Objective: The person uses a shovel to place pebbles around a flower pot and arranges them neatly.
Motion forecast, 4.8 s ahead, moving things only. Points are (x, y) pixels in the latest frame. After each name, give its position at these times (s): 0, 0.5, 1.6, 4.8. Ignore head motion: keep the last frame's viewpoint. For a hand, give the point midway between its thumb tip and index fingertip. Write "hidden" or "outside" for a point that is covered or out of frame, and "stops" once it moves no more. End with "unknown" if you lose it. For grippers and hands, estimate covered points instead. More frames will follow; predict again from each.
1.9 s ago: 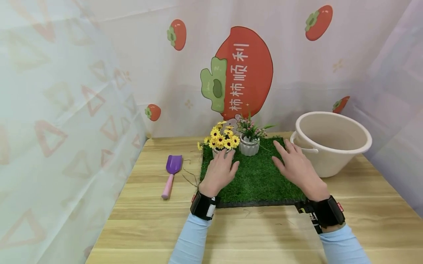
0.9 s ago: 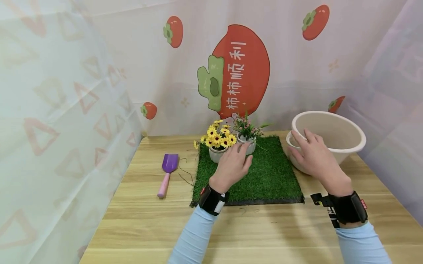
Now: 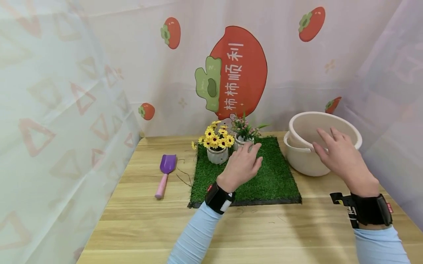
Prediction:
left hand: (259, 150) (269, 151) (280, 151) (313, 155)
right hand: (314, 137) (326, 135) (349, 132) (346, 142)

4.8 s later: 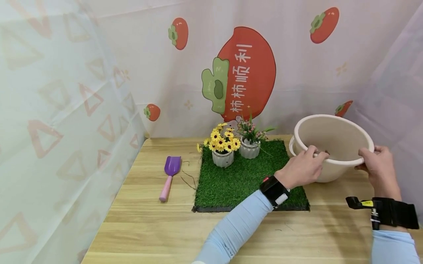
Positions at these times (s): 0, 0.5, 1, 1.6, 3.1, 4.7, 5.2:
cream plastic bucket: (332, 147) (330, 148) (330, 148) (326, 147) (328, 159) (330, 176) (329, 180)
left hand: (323, 161) (319, 166) (319, 166) (317, 162) (321, 179) (331, 208) (336, 220)

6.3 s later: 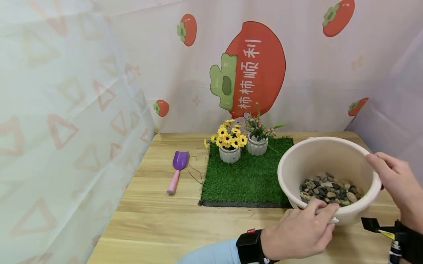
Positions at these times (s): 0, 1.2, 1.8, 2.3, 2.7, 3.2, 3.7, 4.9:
left hand: (336, 216) (318, 213) (279, 194) (245, 173) (230, 170) (219, 168) (200, 164) (179, 173)

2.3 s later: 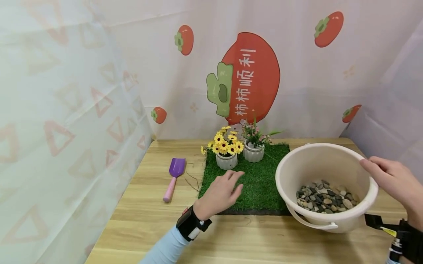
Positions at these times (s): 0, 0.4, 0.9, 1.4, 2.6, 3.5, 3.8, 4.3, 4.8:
left hand: (241, 179) (226, 176) (215, 174) (196, 170) (176, 179) (169, 182) (167, 184) (164, 184) (165, 181)

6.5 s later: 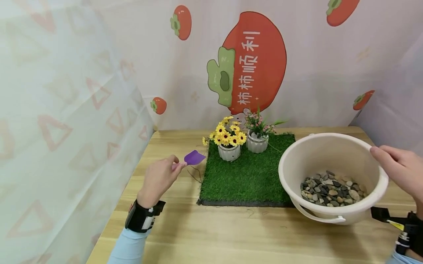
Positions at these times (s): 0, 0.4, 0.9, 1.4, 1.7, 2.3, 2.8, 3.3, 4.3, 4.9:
purple shovel with pink handle: (185, 163) (202, 167) (221, 174) (231, 175) (241, 174) (266, 177) (277, 177) (279, 174) (289, 180) (294, 185)
left hand: (179, 166) (193, 172) (209, 180) (218, 182) (227, 181) (254, 181) (264, 180) (270, 176) (287, 184) (286, 184)
right hand: (372, 156) (370, 156) (371, 156) (372, 160) (368, 158) (370, 159) (368, 156) (366, 155) (364, 155) (362, 155)

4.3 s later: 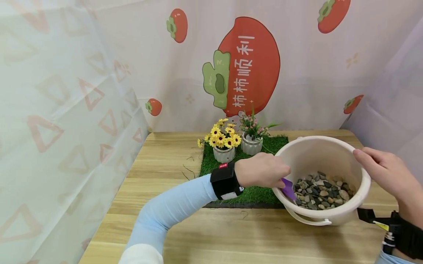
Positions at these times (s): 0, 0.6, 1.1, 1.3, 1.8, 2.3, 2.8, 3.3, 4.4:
purple shovel with pink handle: (282, 181) (286, 186) (288, 189) (288, 190) (290, 189) (304, 189) (312, 185) (317, 184) (313, 172)
scoopful of pebbles: hidden hidden hidden hidden hidden (327, 192) (335, 188) (340, 184) (339, 168)
left hand: (279, 185) (279, 186) (281, 190) (281, 190) (283, 189) (294, 193) (303, 193) (312, 193) (306, 175)

